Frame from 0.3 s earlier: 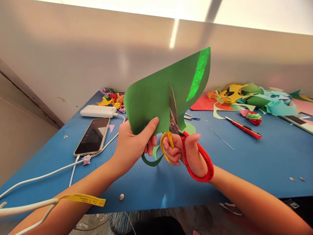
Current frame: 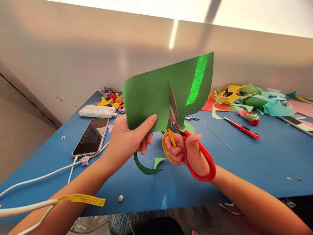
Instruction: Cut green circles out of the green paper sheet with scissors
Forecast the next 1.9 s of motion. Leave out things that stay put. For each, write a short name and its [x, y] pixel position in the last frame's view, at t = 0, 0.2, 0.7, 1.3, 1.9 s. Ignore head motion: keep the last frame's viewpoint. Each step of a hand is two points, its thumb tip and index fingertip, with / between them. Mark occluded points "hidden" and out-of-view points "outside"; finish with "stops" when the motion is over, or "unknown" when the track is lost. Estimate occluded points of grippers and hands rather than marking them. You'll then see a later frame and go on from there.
green paper sheet with curled strip: [162, 95] [161, 96] [155, 97] [160, 97] [150, 97]
left hand: [158, 117]/[151, 139] [157, 116]/[149, 137] [153, 113]/[143, 134] [158, 130]/[155, 131] [139, 103]/[130, 128]
right hand: [199, 132]/[171, 149] [199, 131]/[171, 149] [189, 130]/[174, 148] [187, 125]/[175, 144] [187, 134]/[172, 154]

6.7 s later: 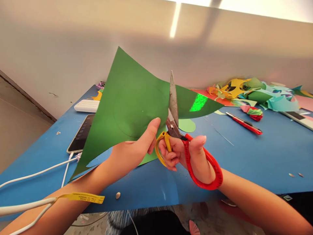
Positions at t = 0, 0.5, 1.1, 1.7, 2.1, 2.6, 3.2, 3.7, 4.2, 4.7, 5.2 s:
green paper sheet with curled strip: hidden [132, 103] [132, 103] [133, 102] [133, 102] [133, 101] [131, 100] [130, 102] [116, 96] [117, 90] [133, 95]
right hand: [205, 132]/[164, 154] [196, 135]/[164, 156] [201, 132]/[164, 155] [204, 133]/[165, 156] [206, 133]/[166, 156] [210, 132]/[167, 155] [202, 133]/[170, 155] [199, 134]/[173, 155] [190, 140]/[169, 159] [205, 143]/[158, 161] [207, 131]/[153, 149]

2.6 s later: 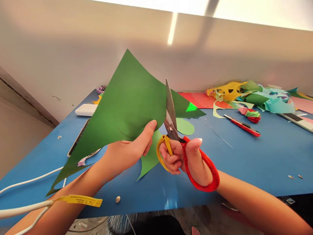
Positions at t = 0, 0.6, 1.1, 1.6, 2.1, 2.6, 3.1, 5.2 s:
red and yellow scissors: [173, 133] [173, 132] [174, 132] [169, 136] [168, 136] [173, 133] [173, 132] [158, 142]
green paper sheet with curled strip: [132, 106] [130, 106] [129, 108] [116, 102] [117, 97] [132, 101] [132, 102] hidden
left hand: [155, 122]/[144, 156] [153, 122]/[141, 155] [162, 134]/[151, 146] [147, 118]/[149, 131] [147, 116]/[142, 135] [152, 125]/[145, 146] [152, 125]/[145, 145] unknown
right hand: [204, 135]/[166, 158] [198, 137]/[169, 158] [195, 138]/[171, 158] [187, 144]/[168, 162] [200, 146]/[157, 164] [202, 135]/[152, 152] [200, 132]/[156, 152] [167, 131]/[152, 165]

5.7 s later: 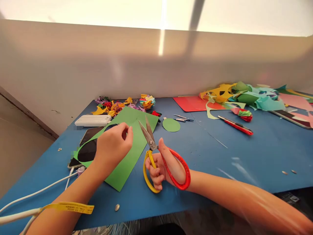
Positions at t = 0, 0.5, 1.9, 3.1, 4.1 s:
red and yellow scissors: [153, 146] [151, 145] [153, 140] [164, 133] [163, 137]
green paper sheet with curled strip: [126, 119] [125, 121] [130, 118] [142, 111] [140, 115]
left hand: [130, 129]/[127, 136] [127, 128]/[121, 116] [133, 118]/[126, 114] [137, 119]/[144, 117] [151, 123]/[142, 113]
right hand: [161, 136]/[150, 167] [158, 134]/[150, 162] [159, 132]/[151, 158] [174, 127]/[149, 150] [170, 135]/[153, 155]

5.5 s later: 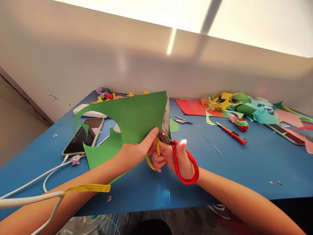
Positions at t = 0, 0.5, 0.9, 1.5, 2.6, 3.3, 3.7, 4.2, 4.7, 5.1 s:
red and yellow scissors: [165, 138] [164, 137] [164, 137] [164, 137] [163, 137] [150, 133] [155, 135] [157, 136] stops
green paper sheet with curled strip: [138, 116] [137, 116] [136, 117] [136, 115] [132, 105] [134, 104] [139, 107] stops
left hand: [158, 129]/[151, 148] [156, 127]/[146, 146] [155, 129]/[146, 146] [155, 131]/[141, 148] [150, 119]/[146, 123] [146, 119]/[141, 132] [150, 123]/[145, 137] [151, 126]/[146, 139] [151, 126]/[147, 134] [151, 127]/[147, 135]
right hand: [184, 138]/[148, 155] [182, 139]/[153, 157] [181, 139]/[154, 157] [180, 140]/[155, 158] [172, 141]/[158, 159] [164, 131]/[139, 150] [171, 134]/[143, 153] [173, 134]/[146, 154] stops

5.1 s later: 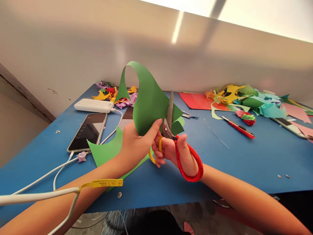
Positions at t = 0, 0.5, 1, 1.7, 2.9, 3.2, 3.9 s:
red and yellow scissors: [168, 133] [168, 133] [170, 134] [170, 134] [173, 130] stops
left hand: [162, 121]/[156, 130] [162, 122]/[157, 130] [163, 122]/[159, 134] [164, 123]/[160, 138] [165, 125]/[159, 140] [164, 124]/[158, 139] [165, 125]/[156, 139]
right hand: [185, 130]/[156, 152] [187, 131]/[156, 152] [188, 132]/[155, 152] [190, 133]/[156, 152] [190, 131]/[163, 150] [189, 130]/[164, 150] [190, 131]/[165, 150]

